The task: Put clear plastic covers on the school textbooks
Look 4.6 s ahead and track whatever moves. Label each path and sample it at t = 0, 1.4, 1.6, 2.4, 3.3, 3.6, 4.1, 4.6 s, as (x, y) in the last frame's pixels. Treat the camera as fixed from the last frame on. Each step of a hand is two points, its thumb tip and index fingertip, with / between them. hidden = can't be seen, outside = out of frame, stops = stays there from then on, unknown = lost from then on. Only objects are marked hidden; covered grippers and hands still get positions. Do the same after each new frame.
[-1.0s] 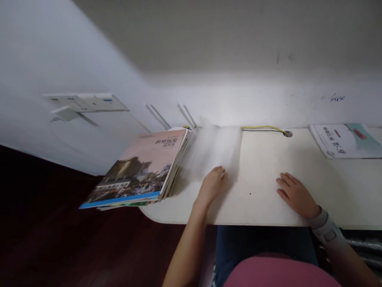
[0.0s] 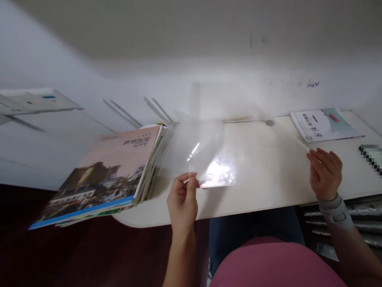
pink history textbook: (104, 173) (93, 179) (103, 181) (250, 124) (228, 160) (231, 160) stops
clear plastic book cover: (248, 137) (260, 156) stops
left hand: (194, 181)/(194, 178) (131, 190)/(137, 191) (141, 187)/(140, 184) (209, 152)/(207, 139) (198, 183)/(198, 170) (204, 177)/(202, 169) (219, 179)/(210, 171) (228, 176)/(227, 166)
right hand: (311, 165)/(304, 155) (269, 190)/(266, 175) (268, 190)/(266, 176) (280, 180)/(276, 170) (283, 181)/(279, 170) (271, 187)/(265, 174) (253, 203)/(247, 186) (253, 200)/(247, 184)

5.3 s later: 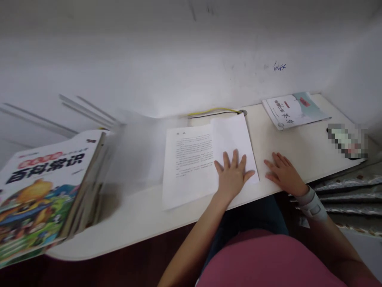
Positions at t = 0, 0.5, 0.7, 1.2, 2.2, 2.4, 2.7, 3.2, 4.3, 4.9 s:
pink history textbook: (212, 158) (217, 158) (218, 158) (219, 157) (223, 155) (222, 155) (223, 156) (222, 155) (225, 155) (225, 155)
clear plastic book cover: (245, 149) (245, 149) (245, 149) (252, 148) (248, 149) (247, 150) (247, 152) (245, 153) (239, 153) (236, 154)
left hand: (251, 172)/(244, 156) (263, 161)/(255, 148) (265, 163)/(254, 148) (271, 165)/(259, 149) (268, 172)/(266, 155) (256, 146)/(257, 139) (256, 129)/(256, 121) (259, 153)/(253, 140) (268, 170)/(264, 147) (267, 172)/(260, 151)
right hand: (267, 175)/(265, 161) (270, 174)/(267, 159) (270, 174)/(269, 157) (270, 174)/(270, 155) (268, 175)/(267, 159) (268, 174)/(266, 161) (268, 174)/(265, 161) (267, 174)/(265, 160) (266, 177)/(264, 161) (269, 170)/(267, 155)

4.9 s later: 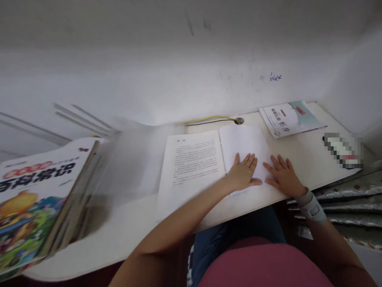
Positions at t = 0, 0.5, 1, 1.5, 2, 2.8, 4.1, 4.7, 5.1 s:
pink history textbook: (222, 163) (223, 163) (225, 163) (224, 162) (222, 163) (219, 164) (222, 165) (210, 168) (257, 152)
clear plastic book cover: (234, 161) (233, 161) (231, 161) (225, 161) (219, 164) (219, 164) (222, 165) (194, 167) (201, 161)
left hand: (264, 182)/(258, 160) (265, 183)/(261, 159) (265, 182)/(262, 158) (165, 179)/(158, 168) (145, 182)/(145, 173) (162, 189)/(156, 180) (158, 188)/(151, 180) (152, 160)/(148, 165) (169, 141)/(168, 147)

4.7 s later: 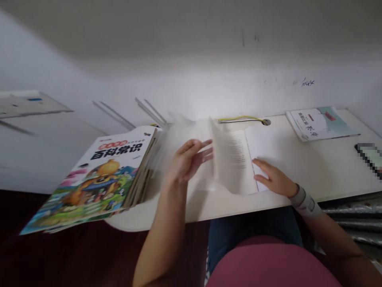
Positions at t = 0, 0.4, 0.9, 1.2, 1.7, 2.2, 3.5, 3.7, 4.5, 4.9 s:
pink history textbook: (246, 158) (284, 151) (278, 157) (277, 157) (273, 157) (273, 156) (265, 157) (264, 157) (260, 158) (259, 158)
clear plastic book cover: (233, 155) (238, 151) (242, 157) (247, 158) (246, 159) (247, 157) (252, 161) (251, 161) stops
left hand: (205, 144)/(200, 148) (223, 129)/(220, 135) (191, 166)/(185, 157) (257, 175)/(250, 160) (259, 179)/(252, 164) (259, 179)/(252, 164) (229, 186)/(224, 173) (228, 186)/(223, 171) (223, 185)/(221, 171) (224, 185)/(221, 171)
right hand: (255, 177)/(250, 162) (295, 137)/(287, 138) (298, 158)/(293, 151) (304, 157)/(303, 148) (302, 161)/(301, 150) (284, 194)/(292, 177) (239, 185)/(233, 173) (233, 188)/(230, 172) (234, 206)/(231, 183) (228, 211)/(228, 183)

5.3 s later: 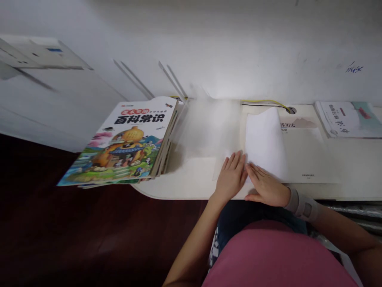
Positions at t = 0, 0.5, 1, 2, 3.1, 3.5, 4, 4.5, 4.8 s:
pink history textbook: (285, 146) (283, 147) (284, 147) (283, 147) (282, 146) (283, 148) (280, 146) (278, 146) (276, 147)
left hand: (246, 170)/(245, 156) (248, 172)/(249, 161) (250, 172)/(248, 162) (259, 169)/(253, 153) (250, 168)/(250, 156) (286, 174)/(270, 153) (276, 174)/(262, 157) (276, 176)/(263, 156) (276, 175)/(261, 159)
right hand: (244, 200)/(244, 166) (254, 148)/(249, 140) (251, 152)/(248, 140) (251, 152)/(246, 140) (262, 133)/(257, 127) (278, 147)/(277, 133) (276, 149)/(275, 133) (275, 151)/(274, 135) (278, 147)/(273, 136)

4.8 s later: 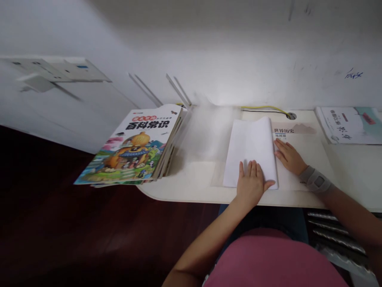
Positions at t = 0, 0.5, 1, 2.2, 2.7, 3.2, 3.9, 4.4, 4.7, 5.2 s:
pink history textbook: (275, 152) (273, 154) (272, 154) (270, 155) (284, 163) (285, 157) (276, 163) (280, 159) (280, 160) (276, 157)
clear plastic book cover: (269, 154) (269, 155) (270, 155) (270, 156) (290, 163) (291, 159) (282, 161) (282, 156) (283, 156) (278, 155)
left hand: (273, 181)/(259, 164) (266, 183)/(256, 167) (263, 178)/(253, 164) (217, 163)/(211, 152) (257, 157)/(252, 140) (301, 181)/(294, 158) (277, 170)/(266, 161) (260, 127)/(255, 130) (258, 127)/(258, 127) (262, 130)/(260, 122)
right hand: (276, 153)/(272, 141) (275, 154)/(271, 146) (276, 153)/(271, 146) (267, 168)/(266, 148) unknown

